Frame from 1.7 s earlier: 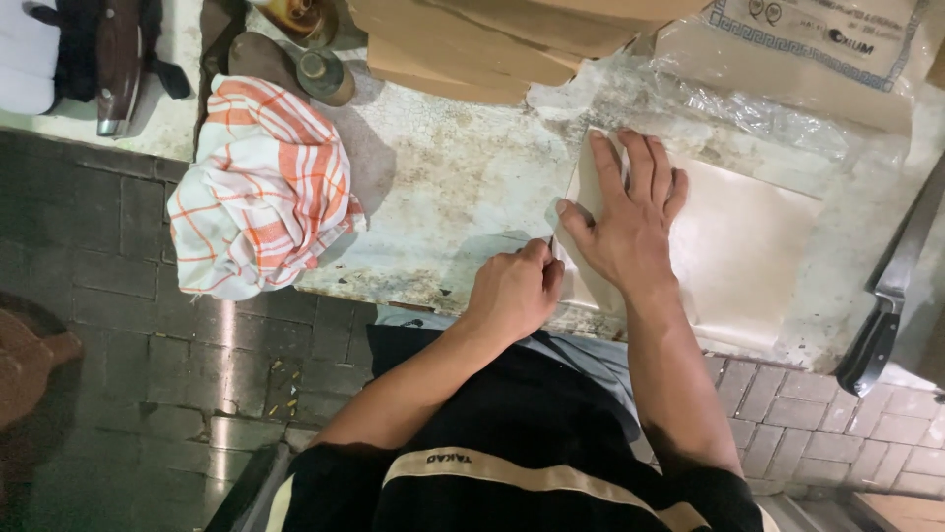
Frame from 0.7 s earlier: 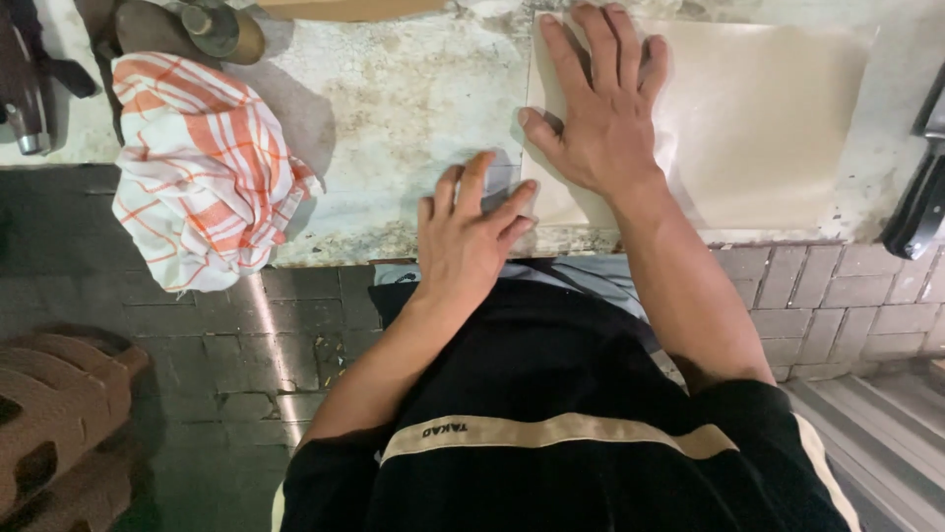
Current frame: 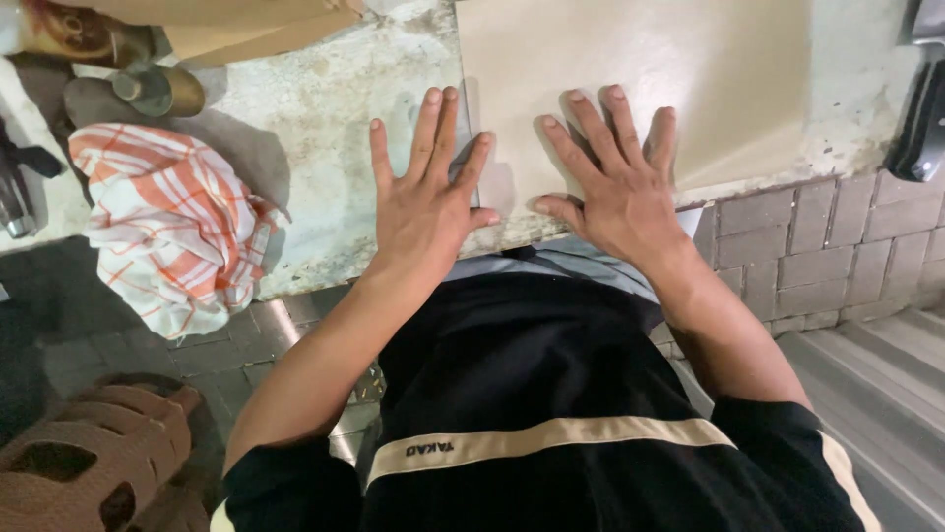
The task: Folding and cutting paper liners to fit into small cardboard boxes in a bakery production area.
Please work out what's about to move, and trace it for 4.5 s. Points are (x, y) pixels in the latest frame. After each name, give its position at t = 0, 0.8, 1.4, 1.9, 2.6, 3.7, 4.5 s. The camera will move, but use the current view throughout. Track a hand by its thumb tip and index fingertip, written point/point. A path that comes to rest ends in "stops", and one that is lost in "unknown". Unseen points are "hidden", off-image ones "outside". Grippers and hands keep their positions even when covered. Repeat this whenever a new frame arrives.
black-handled chef's knife: (930, 41) (930, 41) (930, 41) (929, 58) (761, 312) (761, 268) (714, 237)
tan paper liner sheet: (635, 96) (605, 71) (613, 112) (643, 112) (698, 121) (737, 98) (803, 65)
left hand: (494, 220)/(490, 131) (512, 214)/(483, 140) (533, 261)/(548, 244) (631, 247)/(643, 256) (750, 218)/(732, 203) (687, 251)/(737, 236) (815, 161)/(830, 58)
right hand: (529, 206)/(545, 119) (755, 172)/(831, 114) (697, 201)/(722, 172) (902, 118)/outside (766, 380)/(789, 353) (733, 329)/(767, 308) (670, 272)/(676, 256)

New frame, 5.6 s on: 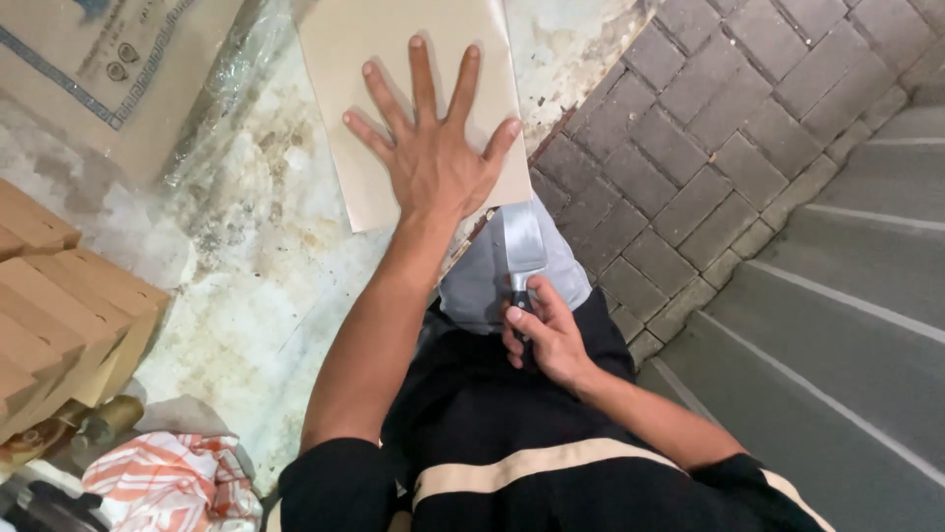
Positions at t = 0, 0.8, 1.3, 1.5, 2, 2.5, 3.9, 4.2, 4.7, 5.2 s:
black-handled chef's knife: (521, 239) (525, 227) (535, 252) (536, 256) (530, 244) (535, 225) (602, 195) (587, 222) (554, 245) (528, 188)
tan paper liner sheet: (416, 81) (412, 79) (419, 99) (419, 105) (417, 99) (420, 104) (422, 143) stops
left hand: (517, 119)/(471, 47) (515, 123)/(472, 49) (522, 157)/(477, 87) (524, 126)/(472, 54) (509, 108)/(475, 47) (513, 115)/(485, 51) (523, 187)/(486, 48) (510, 167)/(488, 61) (505, 144)/(489, 71) (515, 81)/(498, 12)
right hand: (509, 313)/(523, 298) (516, 295)/(526, 275) (520, 311)/(515, 286) (522, 314)/(516, 289) (513, 295)/(510, 269) (513, 292)/(516, 269) (580, 293)/(574, 261) (581, 312)/(570, 283) (558, 326)/(544, 298) (498, 257)/(507, 252)

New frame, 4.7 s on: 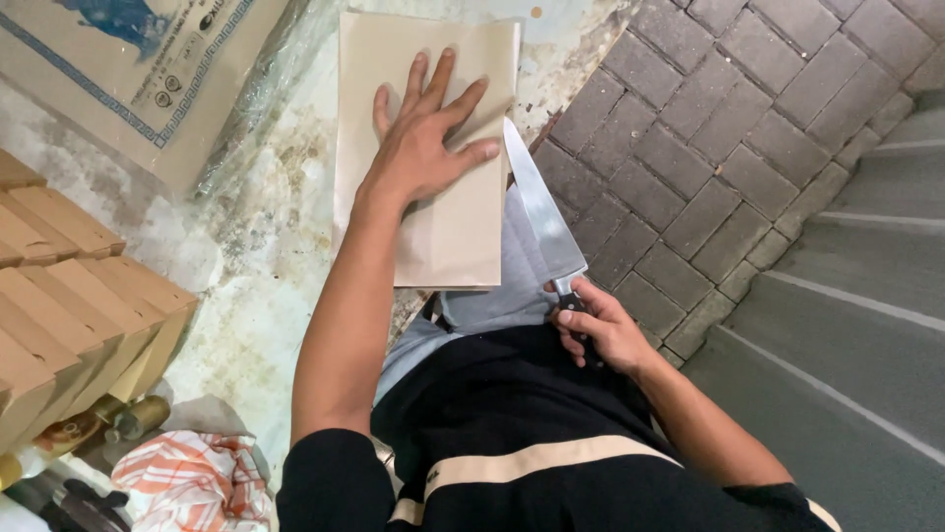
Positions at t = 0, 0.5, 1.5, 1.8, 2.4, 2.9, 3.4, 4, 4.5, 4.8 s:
black-handled chef's knife: (551, 236) (524, 185) (524, 161) (560, 150) (544, 40) outside stops
tan paper liner sheet: (425, 151) (427, 154) (425, 148) (427, 150) (397, 168) (399, 173) (401, 178) (395, 204) (412, 229) (438, 219)
left hand: (499, 142)/(484, 82) (506, 88)/(489, 31) (507, 87)/(492, 32) (507, 90)/(491, 31) (435, 143)/(390, 92) (461, 303)/(441, 239) (455, 298)/(445, 240) (415, 299)/(419, 305) (466, 350)/(444, 303) (402, 256)/(333, 232)
right hand: (561, 317)/(547, 292) (500, 252)/(509, 248) (496, 236)/(513, 228) (522, 225)/(533, 216) (609, 116)/(604, 64) (499, 179)/(496, 132) (522, 180)/(509, 145) (521, 195)/(517, 209) (485, 232)/(502, 221) (490, 231)/(487, 201)

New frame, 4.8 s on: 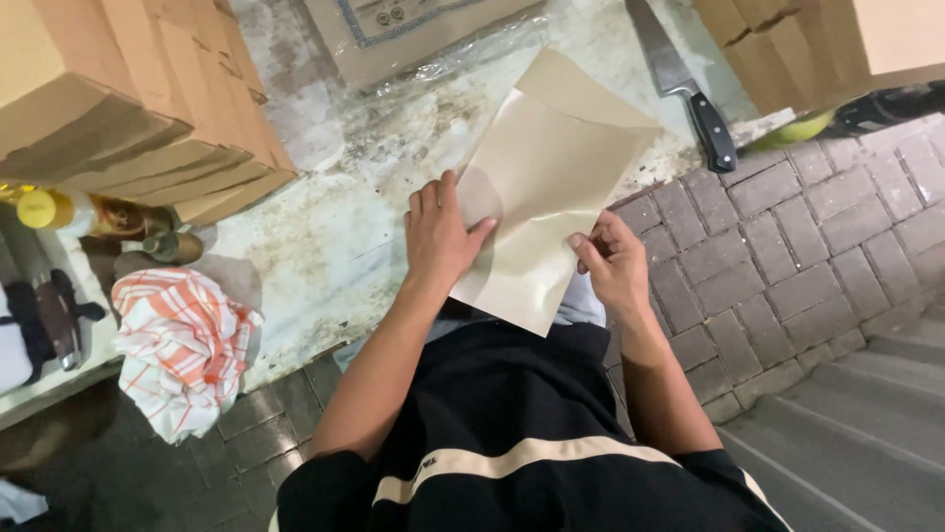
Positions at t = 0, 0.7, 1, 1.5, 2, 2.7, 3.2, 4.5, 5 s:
tan paper liner sheet: (539, 207) (514, 202) (527, 269) (485, 229) (500, 179) (468, 185) (471, 199) (470, 172) (469, 168)
left hand: (492, 223)/(449, 176) (460, 196)/(459, 192) (422, 239)/(434, 224) (429, 264)/(434, 245) (429, 242)/(419, 244) (416, 229)/(399, 251) (410, 259)/(415, 259) (431, 245)/(414, 261) (426, 228)/(408, 253)
right hand: (574, 236)/(583, 213) (594, 264)/(579, 264) (633, 270)/(620, 243) (541, 250)/(539, 234) (551, 220)/(571, 216) (533, 214)/(548, 222) (547, 236)/(552, 236) (538, 212)/(555, 222) (532, 206)/(554, 223)

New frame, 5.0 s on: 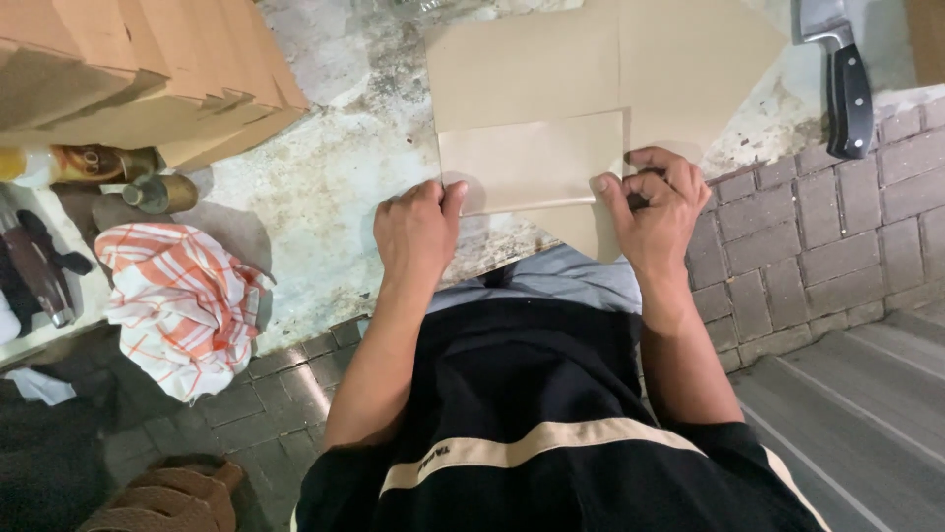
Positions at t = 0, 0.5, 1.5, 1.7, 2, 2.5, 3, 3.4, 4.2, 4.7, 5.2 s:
tan paper liner sheet: (527, 118) (525, 111) (528, 110) (527, 114) (526, 110) (520, 112) (518, 117) (513, 116) (513, 116) (494, 119) (514, 175)
left hand: (465, 188)/(440, 214) (460, 175)/(436, 206) (467, 192)/(443, 209) (467, 192)/(443, 208) (464, 192)/(442, 209) (456, 194)/(442, 212) (486, 199)/(508, 174) (526, 199)/(508, 173) (468, 206)/(401, 134) (490, 243)/(459, 204) (481, 274)/(502, 251)
right hand: (600, 178)/(622, 202) (600, 169)/(623, 189) (596, 180)/(621, 193) (595, 181)/(622, 192) (593, 183)/(620, 195) (590, 180)/(621, 192) (587, 185)/(621, 194) (578, 184)/(624, 155) (598, 194)/(652, 123) (692, 160)/(721, 131) (835, 111)/(865, 77)

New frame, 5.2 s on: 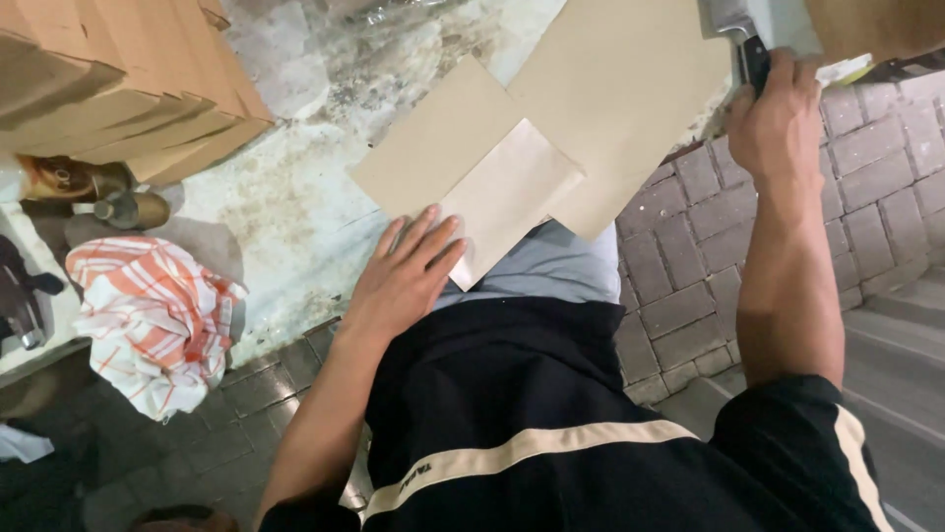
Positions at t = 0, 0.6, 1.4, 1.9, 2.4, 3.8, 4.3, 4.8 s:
black-handled chef's knife: (734, 21) (703, 229) (640, 267) (635, 230) (640, 199) (640, 226) (636, 209) (639, 186)
tan paper liner sheet: (467, 171) (521, 142) (543, 130) (544, 125) (561, 107) (556, 125) stops
left hand: (445, 269)/(462, 244) (563, 215)/(564, 201) (654, 174)/(613, 172) (622, 181)/(629, 111) (643, 160)/(640, 86) (632, 191)/(639, 102) (623, 140)/(614, 76) (624, 137)/(615, 74)
right hand: (752, 91)/(773, 59) (662, 322)/(678, 285) (652, 357)/(654, 316) (638, 313)/(639, 273) (632, 265)/(639, 234) (630, 290)/(639, 253) (625, 276)/(634, 247) (629, 257)/(636, 229)

